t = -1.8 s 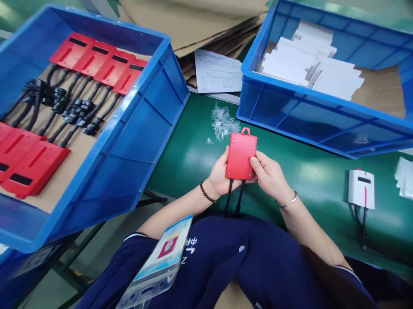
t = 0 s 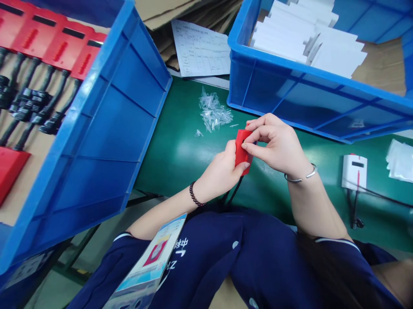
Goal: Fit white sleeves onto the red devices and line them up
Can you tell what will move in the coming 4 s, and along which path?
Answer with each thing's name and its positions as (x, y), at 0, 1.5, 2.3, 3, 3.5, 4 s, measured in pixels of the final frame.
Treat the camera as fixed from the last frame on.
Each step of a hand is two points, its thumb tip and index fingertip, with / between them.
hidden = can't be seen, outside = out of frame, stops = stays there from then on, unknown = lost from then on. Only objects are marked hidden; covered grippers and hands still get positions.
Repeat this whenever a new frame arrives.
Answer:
red device with black cables: (243, 151) (199, 132) (373, 149) (335, 137) (319, 140) (292, 147)
white slotted sleeve front half: hidden hidden (344, 64) (250, 144) (243, 155) (240, 138)
white plain sleeve back half: (337, 52) (337, 52) (341, 67) (246, 151) (242, 160) (236, 150)
left hand: (244, 164)/(241, 150) (208, 136)/(199, 125) (338, 73)/(351, 61) (265, 153)/(262, 140) (226, 159)/(231, 156) (229, 146)/(225, 138)
right hand: (246, 143)/(248, 147) (252, 136)/(252, 140) (310, 150)/(311, 136) (278, 151)/(275, 150) (263, 155)/(263, 162) (245, 165)/(245, 155)

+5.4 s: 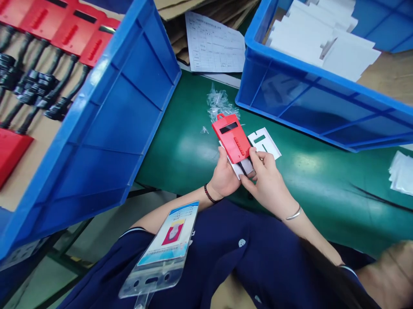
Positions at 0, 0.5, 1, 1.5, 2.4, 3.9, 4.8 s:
red device with black cables: (232, 138) (223, 137) (226, 137) (253, 146) (257, 149) (251, 151) (257, 151)
white slotted sleeve front half: (264, 144) (264, 144) (287, 133) (256, 145) (257, 150) (252, 152) (260, 151)
white plain sleeve back half: (239, 167) (221, 140) (225, 138) (248, 147) (254, 151) (248, 154) (258, 154)
left hand: (222, 141)/(252, 146) (200, 122)/(232, 126) (211, 125)/(237, 129) (237, 136)/(261, 140) (259, 154)/(258, 141) (251, 152)/(252, 145) (256, 153)/(254, 148)
right hand: (247, 175)/(248, 147) (251, 167)/(250, 157) (287, 142)/(288, 136) (268, 133)/(272, 121) (275, 131)/(269, 135) (258, 148)/(269, 162) (272, 157)/(273, 165)

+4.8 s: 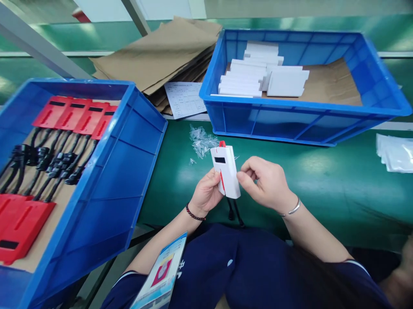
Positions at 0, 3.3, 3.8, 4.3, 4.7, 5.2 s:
red device with black cables: (225, 171) hidden hidden hidden (345, 175) (345, 175)
red device with black cables: (26, 230) (26, 230) outside (191, 214) (238, 162) (218, 162)
white slotted sleeve front half: (225, 171) hidden hidden hidden (345, 175) (345, 175)
left hand: (225, 173)/(227, 169) (29, 159)/(26, 158) (25, 217)/(25, 203) (184, 215)/(196, 199) (185, 157)/(221, 147) (204, 153)/(231, 150)

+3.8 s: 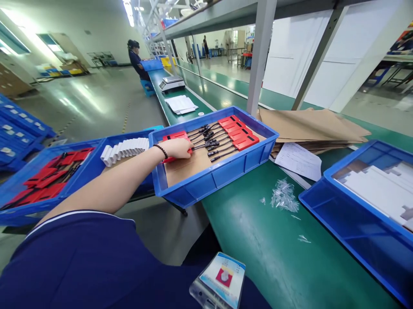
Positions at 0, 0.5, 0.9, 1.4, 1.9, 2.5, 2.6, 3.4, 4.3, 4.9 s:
red device with black cables: (177, 151) (264, 251) (325, 255) (303, 233) (298, 223) (309, 254) (308, 257) (305, 258) (293, 239) (277, 210)
left hand: (190, 157)/(192, 151) (259, 245)/(272, 244) (293, 210)/(322, 229) (290, 211)/(317, 233) (299, 216)/(302, 222) (313, 279)/(315, 256) (310, 285)/(314, 262) (309, 286)/(309, 261) (296, 260)/(292, 236) (286, 225)/(281, 211)

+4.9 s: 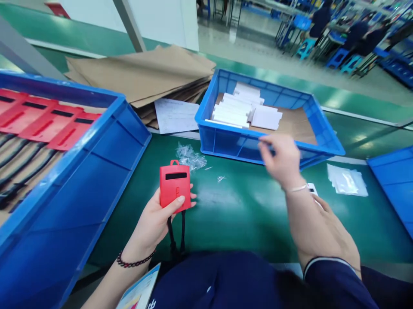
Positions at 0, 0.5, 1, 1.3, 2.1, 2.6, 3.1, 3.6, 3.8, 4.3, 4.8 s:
red device with black cables: (175, 187) (169, 189) (194, 193) (202, 194) (205, 192) (264, 155) (257, 157) (251, 161) (249, 161) (236, 163) (240, 155)
white slotted sleeve front half: hidden (266, 115) (233, 178) (229, 192) (220, 170) (217, 195) (218, 193) (214, 193) (213, 194) (216, 224) (199, 191)
white plain sleeve back half: (266, 118) (265, 119) (231, 181) (226, 193) (220, 169) (218, 189) (219, 188) (214, 186) (214, 184) (213, 215) (212, 211)
left hand: (189, 193)/(185, 180) (180, 196)/(182, 184) (203, 204)/(204, 193) (209, 201)/(210, 194) (202, 194)/(213, 187) (218, 221)/(222, 201) (215, 209)/(217, 205) (194, 196)/(194, 198) (195, 196)/(195, 193) (217, 220)/(226, 206) (197, 194)/(220, 192)
right hand: (259, 144)/(256, 140) (272, 130)/(277, 118) (247, 185)/(246, 178) (237, 187)/(231, 176) (202, 237)/(214, 237) (236, 183)/(237, 182) (233, 189)/(234, 190) (231, 187)/(231, 189) (229, 189)/(228, 186) (227, 201)/(226, 202) (229, 193)/(232, 190)

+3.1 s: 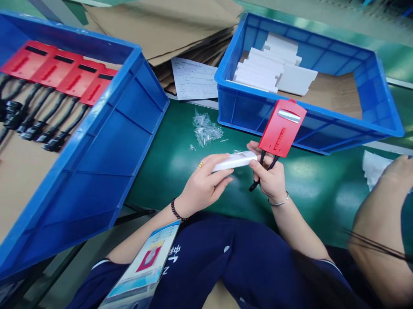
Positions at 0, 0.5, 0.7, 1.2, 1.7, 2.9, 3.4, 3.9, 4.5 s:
red device with black cables: (283, 128) (275, 131) (272, 131) (256, 132) (262, 124) (212, 148) (243, 171) (231, 155) (228, 156)
white slotted sleeve front half: (234, 162) (229, 161) (227, 162) (228, 190) (213, 159) (189, 144) (225, 151) (260, 144) (231, 157)
white plain sleeve back half: (234, 159) (229, 156) (228, 154) (226, 183) (225, 180) (208, 164) (245, 169) (222, 156) (227, 158)
left hand: (229, 177)/(230, 174) (209, 162)/(209, 164) (210, 162)/(210, 159) (229, 187)/(239, 178) (212, 161)/(234, 163) (201, 143)/(221, 141) (216, 158)/(260, 170) (214, 148)/(243, 149) (211, 147)/(238, 143)
right hand: (249, 161)/(250, 163) (248, 158)/(247, 161) (245, 160)/(244, 158) (242, 171)/(240, 173) (244, 164)/(247, 163) (230, 173)/(234, 168) (230, 144)/(210, 132) (251, 116)/(257, 108) (230, 187)/(225, 133)

